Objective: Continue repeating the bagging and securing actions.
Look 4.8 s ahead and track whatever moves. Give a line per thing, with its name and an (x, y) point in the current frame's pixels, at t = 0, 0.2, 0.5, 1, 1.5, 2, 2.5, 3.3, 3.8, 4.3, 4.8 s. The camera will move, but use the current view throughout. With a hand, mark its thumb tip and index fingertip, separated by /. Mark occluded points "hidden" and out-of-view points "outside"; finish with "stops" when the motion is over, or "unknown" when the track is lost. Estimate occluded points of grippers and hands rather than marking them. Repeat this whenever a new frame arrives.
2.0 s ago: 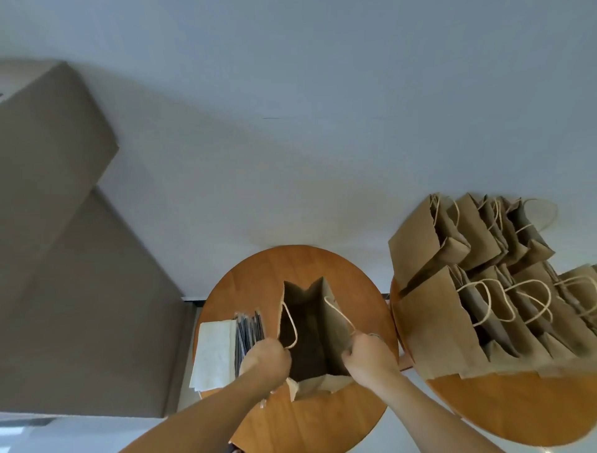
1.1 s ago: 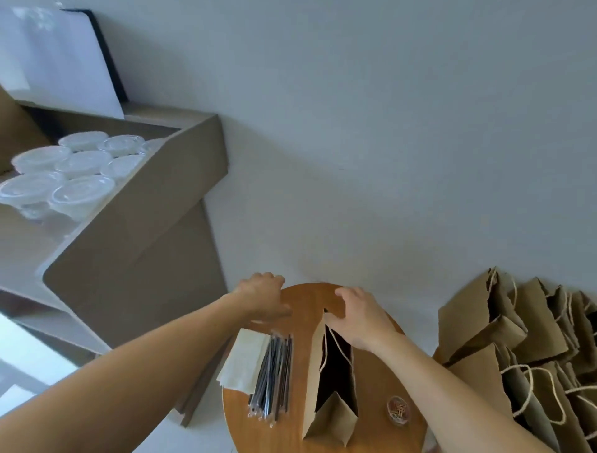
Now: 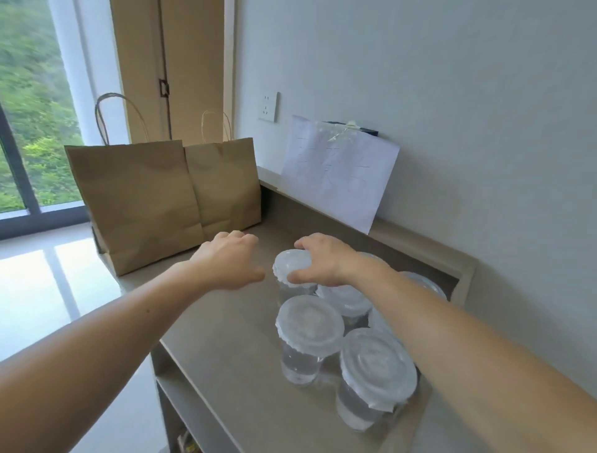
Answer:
clear lidded plastic cup: (293, 276) (285, 276) (283, 279) (433, 242) outside outside outside outside outside outside outside
left hand: (262, 268)/(256, 235) (248, 275)/(243, 240) (246, 270)/(242, 237) (350, 237)/(344, 200) outside outside outside outside outside outside outside
right hand: (288, 277)/(296, 243) (284, 296)/(279, 246) (285, 293)/(275, 247) (419, 244)/(424, 180) outside outside outside outside outside outside outside

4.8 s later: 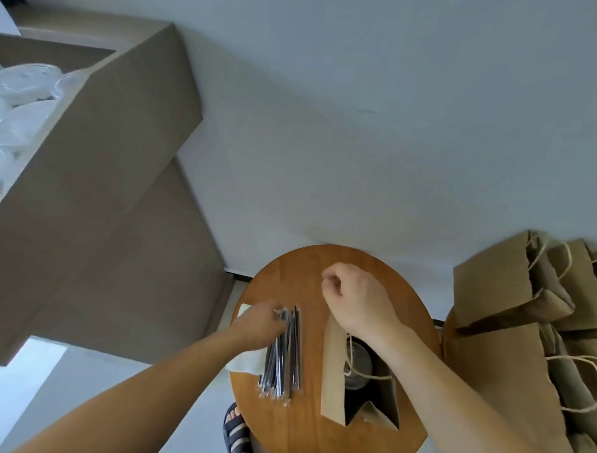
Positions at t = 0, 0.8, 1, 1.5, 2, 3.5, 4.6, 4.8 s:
white paper napkin: (245, 353) (249, 333) (250, 334) (246, 328) (248, 336) (288, 267) (400, 263) (368, 275)
wrapped black straw: hidden hidden hidden hidden (295, 348) (287, 285) (394, 263) (366, 278)
left hand: (282, 322)/(286, 310) (228, 333)/(231, 327) (227, 337)/(230, 330) (241, 323)/(238, 323) (245, 325)/(248, 327) (290, 264)/(294, 263) (319, 361)/(319, 365) (370, 409)/(367, 413)
right hand: (323, 278)/(319, 273) (254, 338)/(264, 345) (257, 339)/(263, 346) (245, 332)/(250, 333) (295, 350)/(300, 349) (282, 303)/(292, 293) (390, 266)/(395, 260) (364, 279)/(372, 273)

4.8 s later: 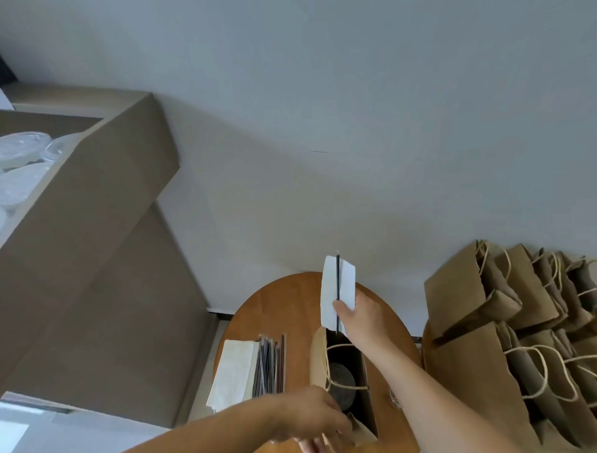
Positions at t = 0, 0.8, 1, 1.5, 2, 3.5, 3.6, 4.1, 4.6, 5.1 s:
brown paper bag: (342, 385) (357, 389) (356, 387) (350, 380) (354, 384) (341, 398) (340, 402) (344, 391) (350, 390) (351, 389)
white paper napkin: (338, 293) (351, 337) (344, 342) (333, 382) (341, 372) hidden hidden hidden hidden hidden
wrapped black straw: (338, 297) (352, 340) (349, 342) (334, 385) hidden hidden hidden hidden hidden hidden
left hand: (349, 420)/(348, 427) (359, 419)/(368, 393) (346, 418)/(350, 403) (322, 433)/(327, 438) (329, 409)/(321, 406) (335, 379)/(327, 396) (335, 377)/(325, 392) (334, 364)/(315, 377) (337, 366)/(329, 371) (338, 365)/(334, 371)
right hand: (335, 298)/(342, 292) (356, 339)/(352, 332) (349, 345)/(349, 336) (332, 380)/(333, 381) (340, 379)/(343, 368) (364, 372)/(354, 334) (361, 378)/(355, 353) (401, 346)/(397, 341) (400, 391)/(406, 401) (396, 383)/(402, 401)

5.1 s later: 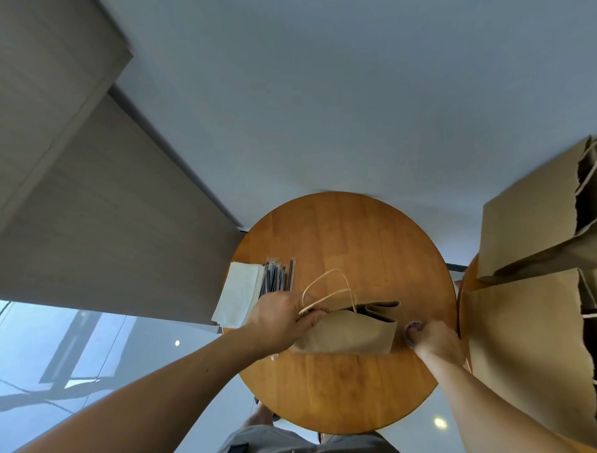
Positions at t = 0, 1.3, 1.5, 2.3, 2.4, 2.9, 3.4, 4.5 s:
brown paper bag: (345, 329) (340, 330) (338, 331) (332, 336) (331, 336) (332, 336) (334, 336) (331, 329)
small paper clip: hidden (401, 302) (376, 293) (327, 308) stops
left hand: (322, 306)/(321, 310) (324, 305)/(317, 310) (322, 305)/(303, 317) (324, 307)/(321, 304) (324, 306)/(317, 306) (323, 304)/(320, 309) (327, 305)/(319, 311) (267, 309)/(269, 315)
right hand: (414, 322)/(417, 342) (405, 301)/(411, 299) (382, 298)/(391, 305) (334, 307)/(329, 302) (334, 306)/(329, 303) (330, 307)/(328, 304) (330, 305)/(334, 302) (375, 312)/(377, 313)

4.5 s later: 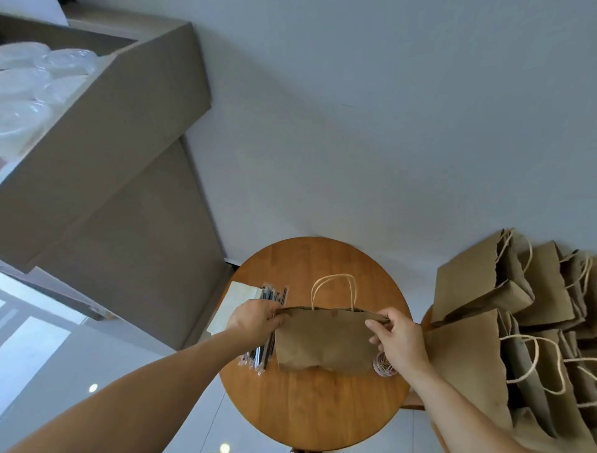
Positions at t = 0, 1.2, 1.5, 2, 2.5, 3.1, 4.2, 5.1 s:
brown paper bag: (326, 340) outside outside outside outside outside outside outside
small paper clip: (333, 317) outside outside outside outside outside hidden hidden
right hand: (368, 323)/(370, 322) outside outside outside outside outside (73, 42)/(121, 31) (455, 307)/(461, 312)

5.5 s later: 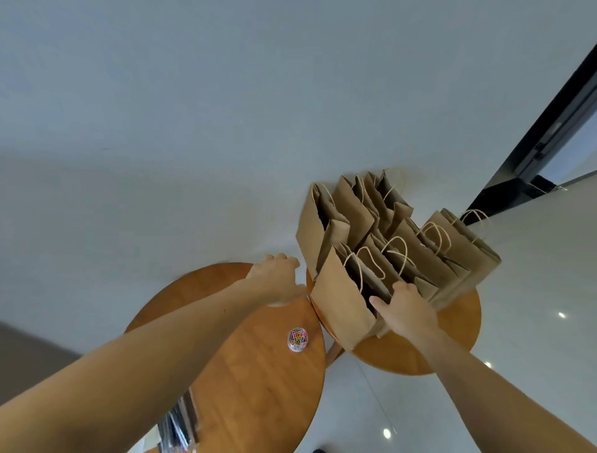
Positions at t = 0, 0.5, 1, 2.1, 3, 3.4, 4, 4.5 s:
brown paper bag: (349, 297) (355, 296) (265, 305) (196, 363) (194, 384) (194, 384) hidden hidden
left hand: (303, 284)/(297, 258) (315, 306)/(306, 284) (265, 299)/(247, 312) (161, 375)/(165, 383) (117, 328)/(102, 303) outside unknown
right hand: (374, 293)/(391, 291) (383, 296)/(382, 298) (292, 285)/(295, 290) (250, 348)/(250, 357) (169, 302)/(168, 276) outside unknown

